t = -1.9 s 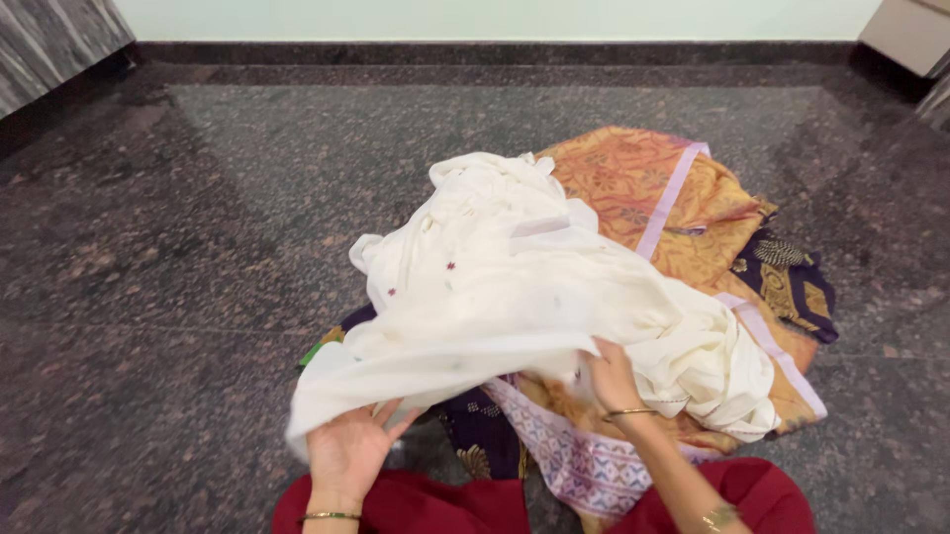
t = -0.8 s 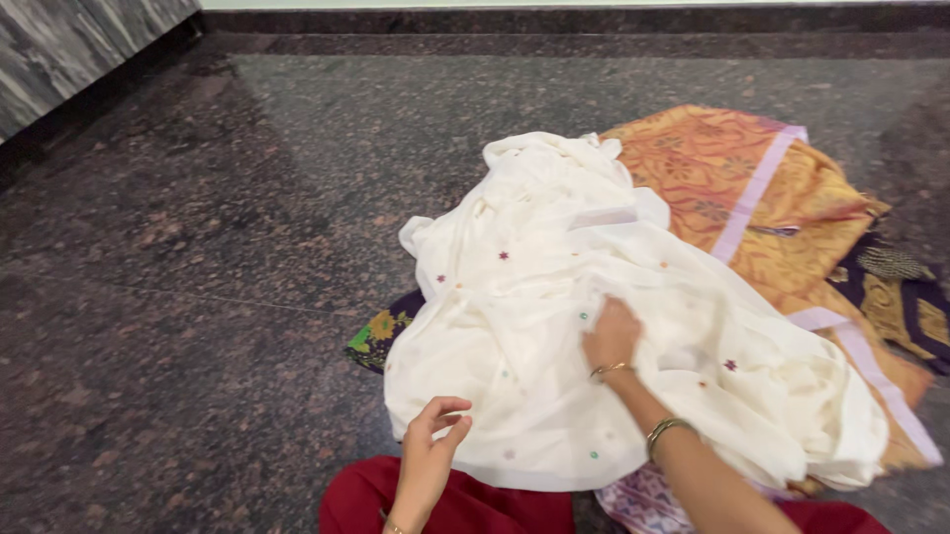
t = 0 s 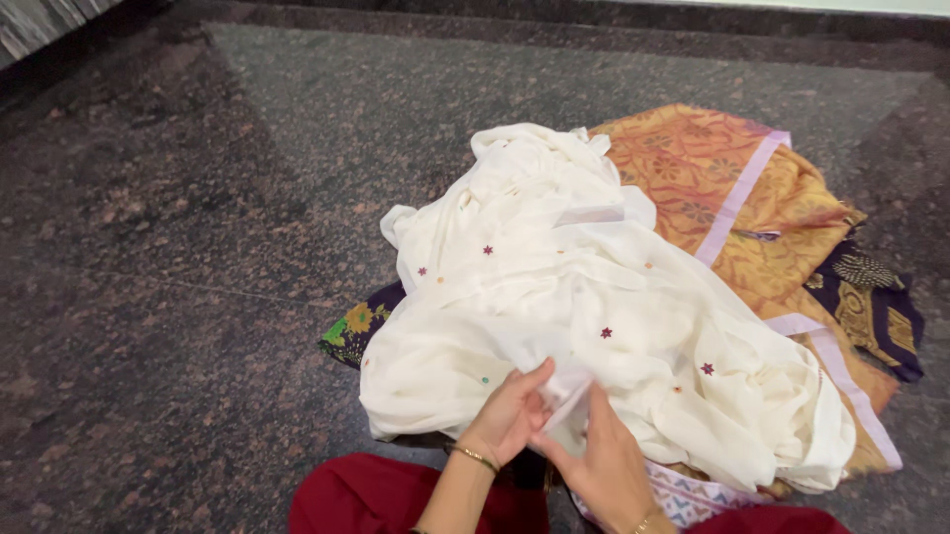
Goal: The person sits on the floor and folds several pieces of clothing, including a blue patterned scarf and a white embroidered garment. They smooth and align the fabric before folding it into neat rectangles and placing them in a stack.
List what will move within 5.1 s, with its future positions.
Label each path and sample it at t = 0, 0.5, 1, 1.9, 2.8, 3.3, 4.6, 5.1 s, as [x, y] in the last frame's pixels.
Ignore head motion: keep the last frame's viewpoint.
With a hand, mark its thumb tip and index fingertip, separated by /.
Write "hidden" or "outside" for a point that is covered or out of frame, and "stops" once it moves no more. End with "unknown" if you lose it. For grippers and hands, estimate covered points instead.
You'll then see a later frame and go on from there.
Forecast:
white embroidered garment: [552, 311] [489, 318] [504, 358] [528, 347] [539, 340] [603, 341] [544, 392] [548, 402]
left hand: [547, 362]/[566, 362] [184, 340]/[254, 285] [250, 342]/[277, 322] [350, 293]/[355, 259] [498, 263]/[504, 250] [314, 269]/[309, 267] [500, 232]/[504, 226] [508, 271]/[512, 267]
right hand: [548, 423]/[580, 371] [727, 330]/[720, 314] [856, 234]/[841, 224] [906, 196]/[877, 195] [666, 273]/[645, 245] outside [775, 215]/[767, 204] [721, 310]/[744, 272]

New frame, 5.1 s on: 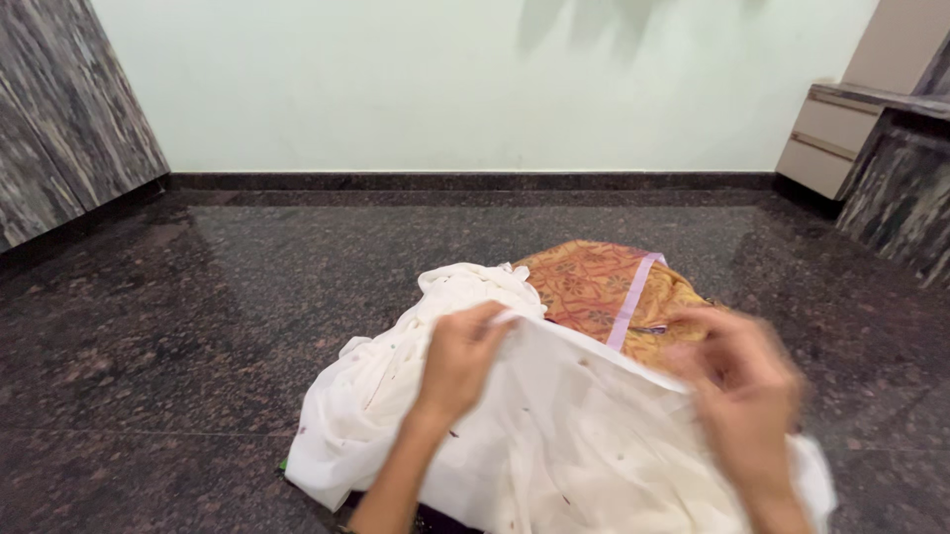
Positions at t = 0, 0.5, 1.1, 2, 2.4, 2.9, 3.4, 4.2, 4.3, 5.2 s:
white embroidered garment: [542, 415] [525, 412] [523, 400] [522, 398] [523, 391] [521, 389] [523, 390] [541, 388] [539, 398] [485, 384]
left hand: [511, 323]/[514, 322] [496, 341]/[505, 315] [237, 273]/[236, 259] [490, 334]/[479, 339] [410, 342]/[416, 312] [231, 281]/[272, 276] [309, 370]/[299, 357] [398, 361]/[399, 345] [423, 374]/[424, 366] [503, 398]/[491, 418]
right hand: [676, 354]/[688, 324] [634, 363]/[628, 341] [728, 308]/[723, 294] [548, 371]/[556, 332] [605, 322]/[594, 325] [759, 290]/[742, 294] [806, 298]/[797, 299] [863, 337]/[854, 337] [845, 347]/[843, 344] [572, 403]/[565, 377]

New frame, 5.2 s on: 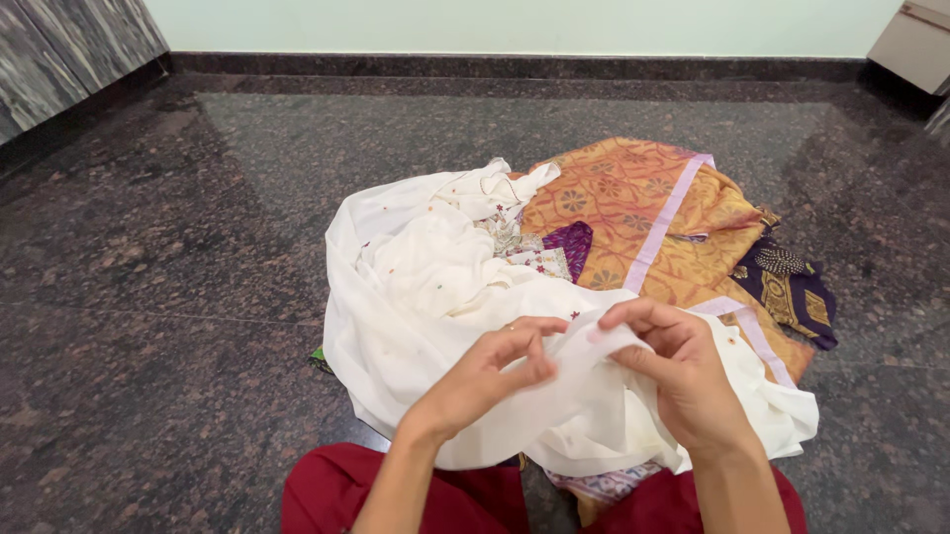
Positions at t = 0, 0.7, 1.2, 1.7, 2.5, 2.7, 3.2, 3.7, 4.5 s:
white embroidered garment: [520, 334] [538, 341] [565, 343] [555, 341] [559, 344] [558, 347] [563, 354] [574, 349] [548, 344]
left hand: [543, 352]/[527, 370] [575, 351]/[566, 322] [356, 264]/[375, 274] [326, 279]/[305, 273] [410, 307]/[427, 280] [549, 291]/[544, 288] [589, 318]/[578, 288] [370, 279]/[387, 287] [519, 296]/[522, 275]
right hand: [612, 355]/[605, 327] [628, 311]/[629, 300] [911, 279]/[900, 275] [791, 253]/[785, 251] [845, 241]/[850, 231] [569, 336]/[583, 286] [590, 320]/[580, 306] unknown

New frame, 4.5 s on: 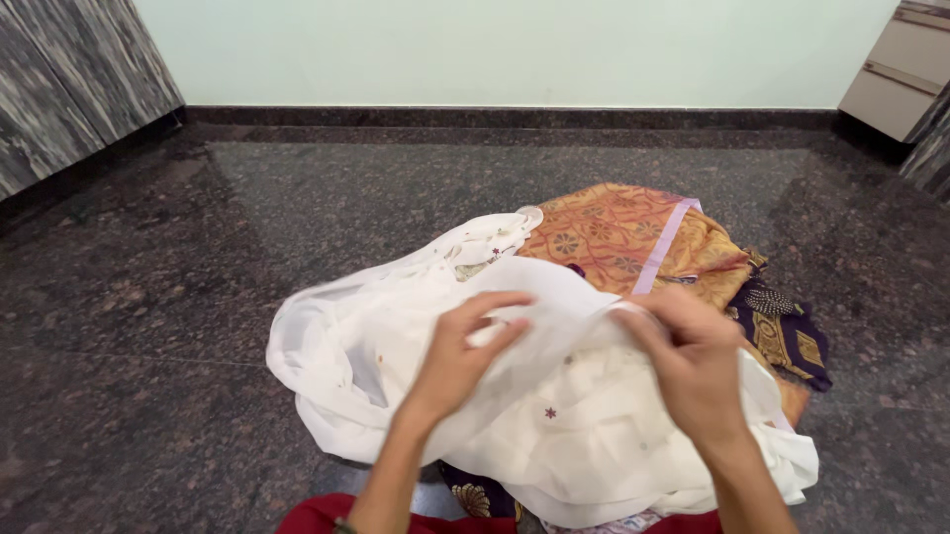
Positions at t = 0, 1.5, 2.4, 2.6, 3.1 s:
white embroidered garment: [542, 378] [548, 375] [580, 351] [592, 358] [561, 374]
left hand: [514, 330]/[518, 309] [547, 329]/[544, 318] [308, 259]/[320, 232] [392, 291]/[394, 298] [516, 336]/[493, 342]
right hand: [629, 310]/[628, 307] [583, 320]/[571, 305] [911, 281]/[895, 266] [865, 284]/[883, 263] [568, 309]/[557, 292]

